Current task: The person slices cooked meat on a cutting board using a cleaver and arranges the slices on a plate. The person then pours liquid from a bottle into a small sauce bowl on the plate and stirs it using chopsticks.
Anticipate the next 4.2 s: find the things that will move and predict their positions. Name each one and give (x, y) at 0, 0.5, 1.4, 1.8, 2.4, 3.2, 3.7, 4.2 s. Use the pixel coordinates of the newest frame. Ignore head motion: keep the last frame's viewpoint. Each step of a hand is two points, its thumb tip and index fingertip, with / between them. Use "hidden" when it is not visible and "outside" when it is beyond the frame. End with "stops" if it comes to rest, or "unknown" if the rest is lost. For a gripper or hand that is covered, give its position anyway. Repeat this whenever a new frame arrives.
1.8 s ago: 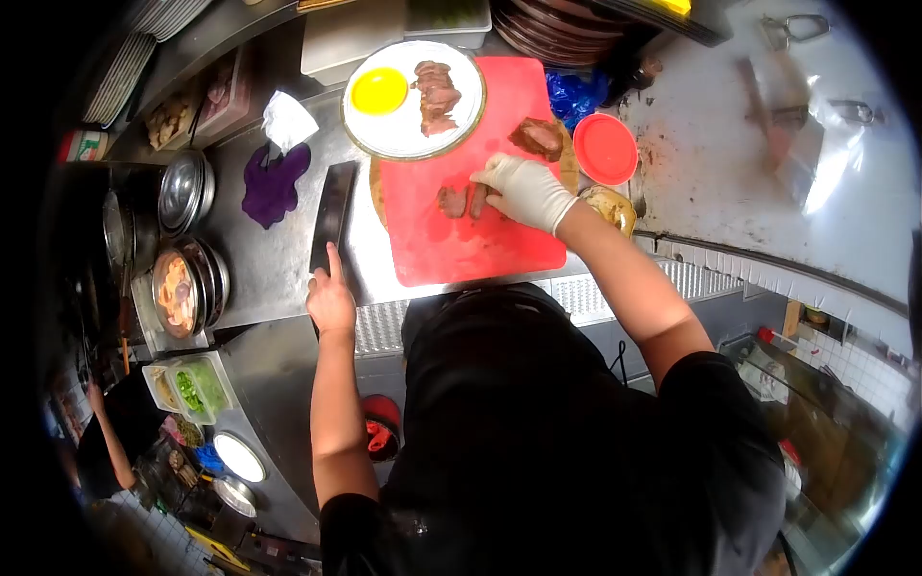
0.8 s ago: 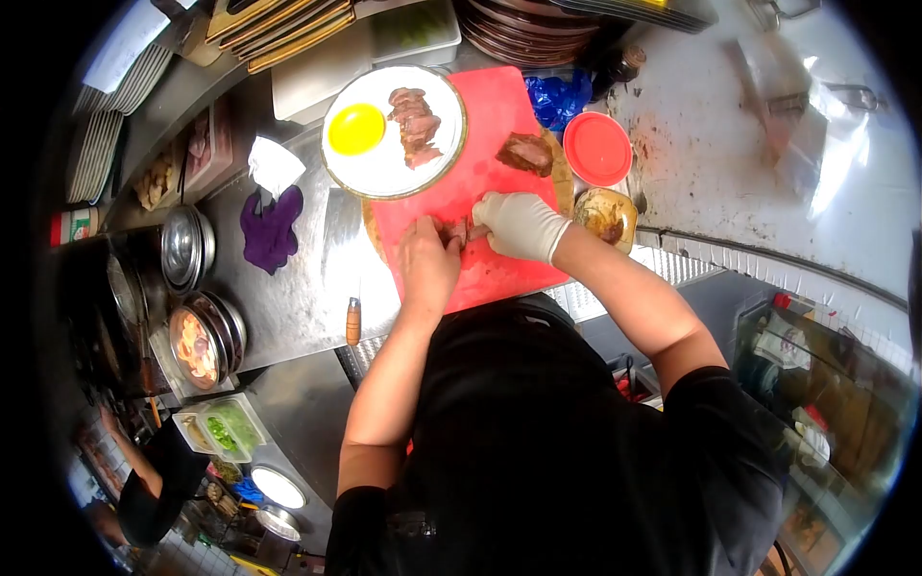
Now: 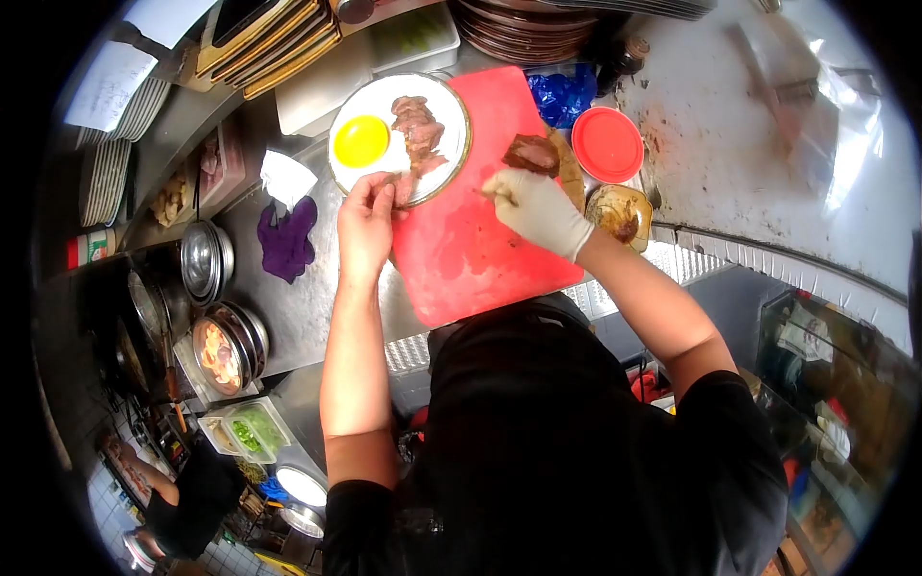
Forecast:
wide slice of cooked meat: (402, 187) (401, 199) (427, 166) stops
narrow slice of cooked meat: (486, 193) (420, 150) hidden hidden hidden hidden hidden hidden
left hand: (390, 189)/(396, 180) (389, 211)/(385, 195) (405, 167)/(400, 142) (406, 180)/(387, 149) (417, 148)/(390, 117) (388, 302)/(374, 280) (520, 237)/(527, 222) (560, 237)/(562, 229)
right hand: (498, 200)/(491, 193) (423, 140)/(410, 142) (465, 137)/(458, 126) (453, 121)/(455, 108) (450, 103)/(446, 100) (580, 180)/(576, 155) (627, 257)/(629, 238) (669, 309)/(673, 297)

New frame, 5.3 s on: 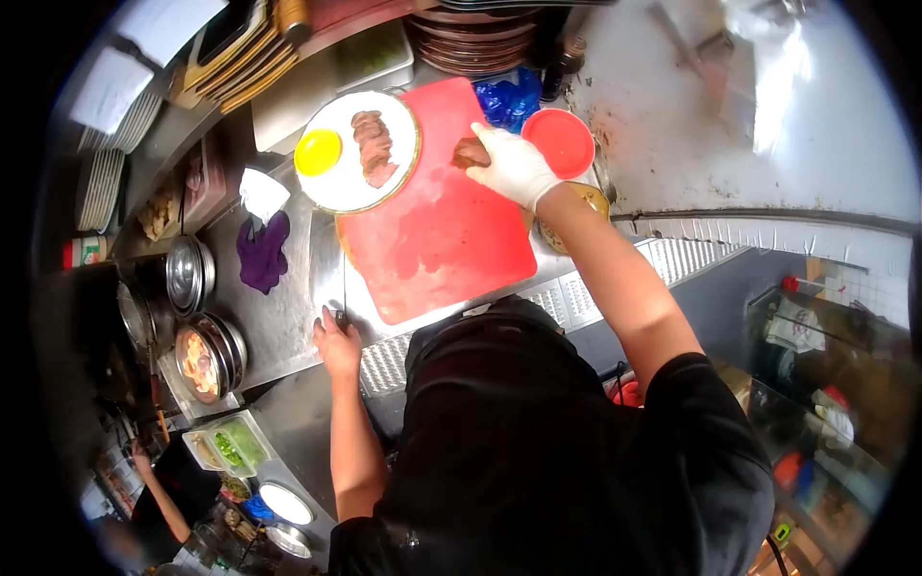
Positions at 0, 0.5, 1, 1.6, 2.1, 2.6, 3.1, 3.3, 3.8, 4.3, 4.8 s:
cleaver with wooden handle: (327, 269) (320, 268) (336, 276) (394, 258) (377, 259) (362, 263) (367, 251) (374, 245) (392, 225) (423, 209) (381, 255)
chunk of cooked meat: (471, 154) (482, 207) (431, 239) (427, 237) stops
left hand: (344, 328)/(323, 308) (332, 323)/(314, 301) (315, 350)/(303, 317) (343, 341)/(361, 291) (344, 343)/(365, 293) (330, 351)/(352, 302) (331, 342)/(355, 291) (335, 333)/(361, 280) (353, 311)/(379, 253) (384, 278)/(407, 229) (341, 346)/(364, 295)
right hand: (478, 163)/(478, 129) (466, 232)/(480, 186) (424, 255)/(428, 217) (428, 245)/(424, 242) (432, 250)/(415, 238) (419, 247)/(412, 239) (429, 249)/(420, 241) stops

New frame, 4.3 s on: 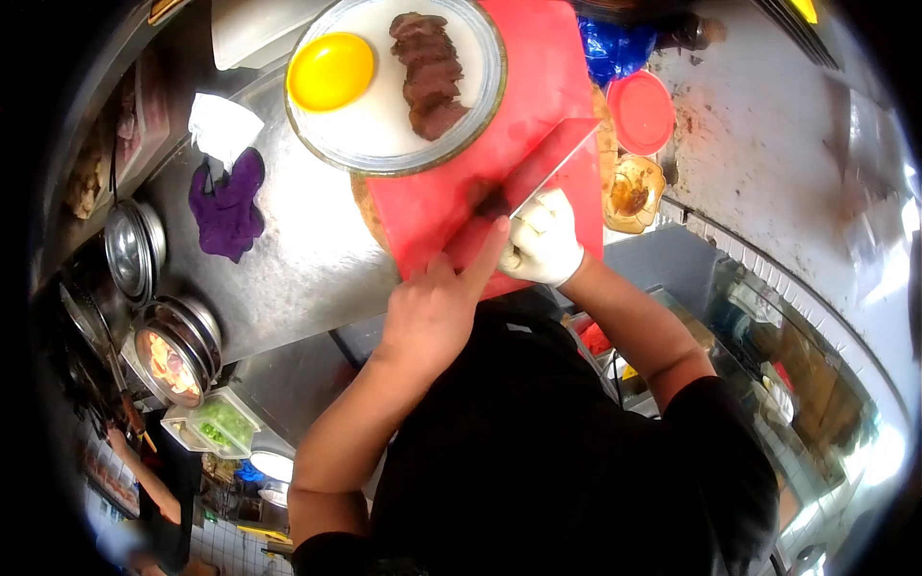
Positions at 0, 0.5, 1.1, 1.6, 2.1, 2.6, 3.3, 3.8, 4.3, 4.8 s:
cleaver with wooden handle: (516, 196) (472, 275) (472, 269) (498, 222) (496, 254) (478, 274) (509, 215) (496, 261) (485, 272) (503, 222)
left hand: (448, 285)/(493, 224) (402, 387)/(443, 331) (403, 385)/(446, 325) (423, 331)/(472, 263) (418, 365)/(465, 305) (410, 391)/(454, 334) (435, 318)/(479, 254) (420, 376)/(469, 317) (417, 389)/(460, 330) (429, 335)/(477, 267)

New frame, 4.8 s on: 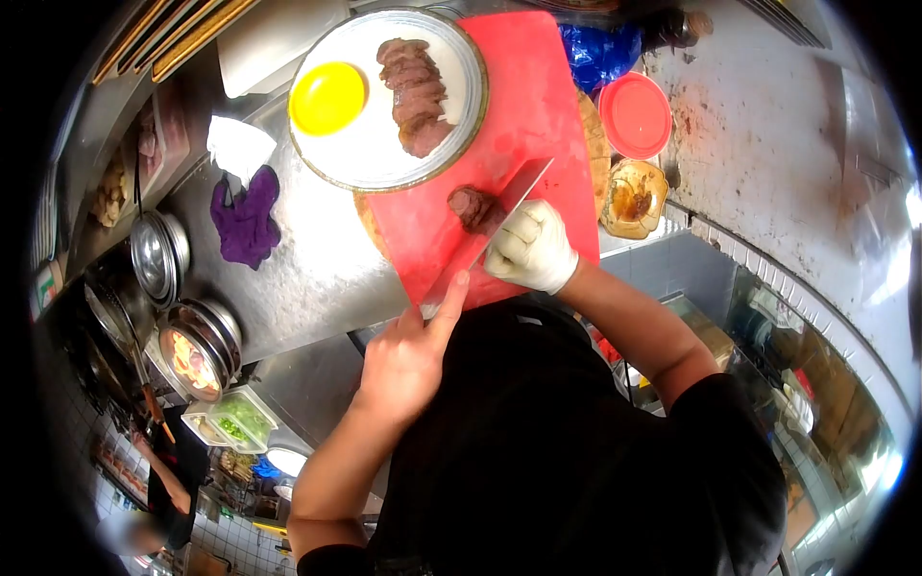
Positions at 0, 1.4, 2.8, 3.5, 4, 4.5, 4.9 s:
cleaver with wooden handle: (486, 232) (484, 242) (483, 257) (496, 244) (475, 277) (491, 235) (505, 204)
left hand: (419, 337)/(459, 275) (417, 351)/(459, 288) (420, 363)/(460, 303) (424, 352)/(465, 292) (414, 384)/(452, 329) (425, 343)/(465, 278) (432, 303)/(467, 246)

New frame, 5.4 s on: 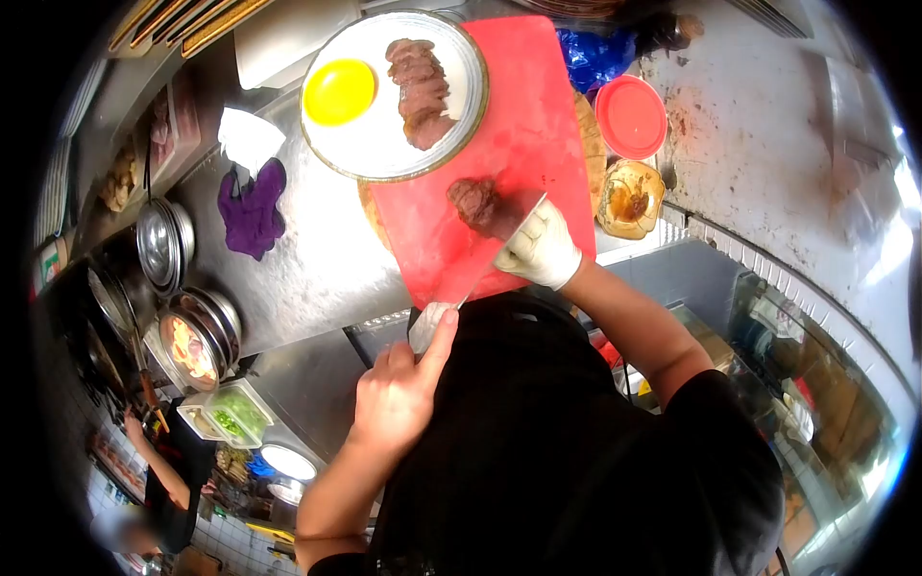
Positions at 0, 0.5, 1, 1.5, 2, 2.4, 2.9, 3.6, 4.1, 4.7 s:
cleaver with wooden handle: (477, 265) (475, 267) (483, 250) (500, 210) (495, 241) (480, 265) (484, 248) (508, 196) (484, 262) (478, 265)
left hand: (410, 369)/(450, 312) (411, 370)/(452, 314) (418, 354)/(462, 293) (434, 312)/(474, 249) (420, 350)/(464, 290) (417, 369)/(456, 314) (416, 355)/(459, 293) (436, 295)/(475, 238) (416, 370)/(456, 311) (416, 370)/(456, 311)

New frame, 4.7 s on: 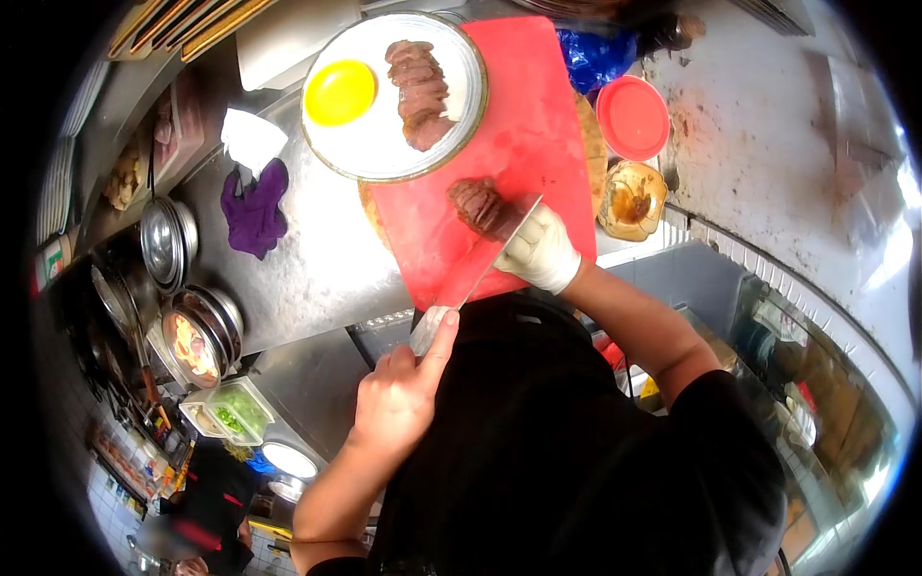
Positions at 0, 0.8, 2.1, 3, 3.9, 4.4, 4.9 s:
cleaver with wooden handle: (475, 266) (491, 226) (485, 257) (506, 210) (476, 280) (445, 316) (444, 316)
chunk of cooked meat: (477, 204) (477, 201) (478, 205) (478, 202) (489, 211) (472, 224) (470, 229)
left hand: (413, 370)/(453, 312) (424, 323)/(461, 265) (422, 363)/(462, 305) (437, 304)/(473, 249) (425, 370)/(458, 316) (432, 378)/(442, 324) (434, 376)/(442, 325)
right hand: (501, 239)/(502, 238) (500, 239)/(499, 237) (499, 243)/(498, 238) (502, 244)/(499, 240) (502, 251)/(490, 233) (482, 262)/(479, 229) (492, 257)/(483, 242)

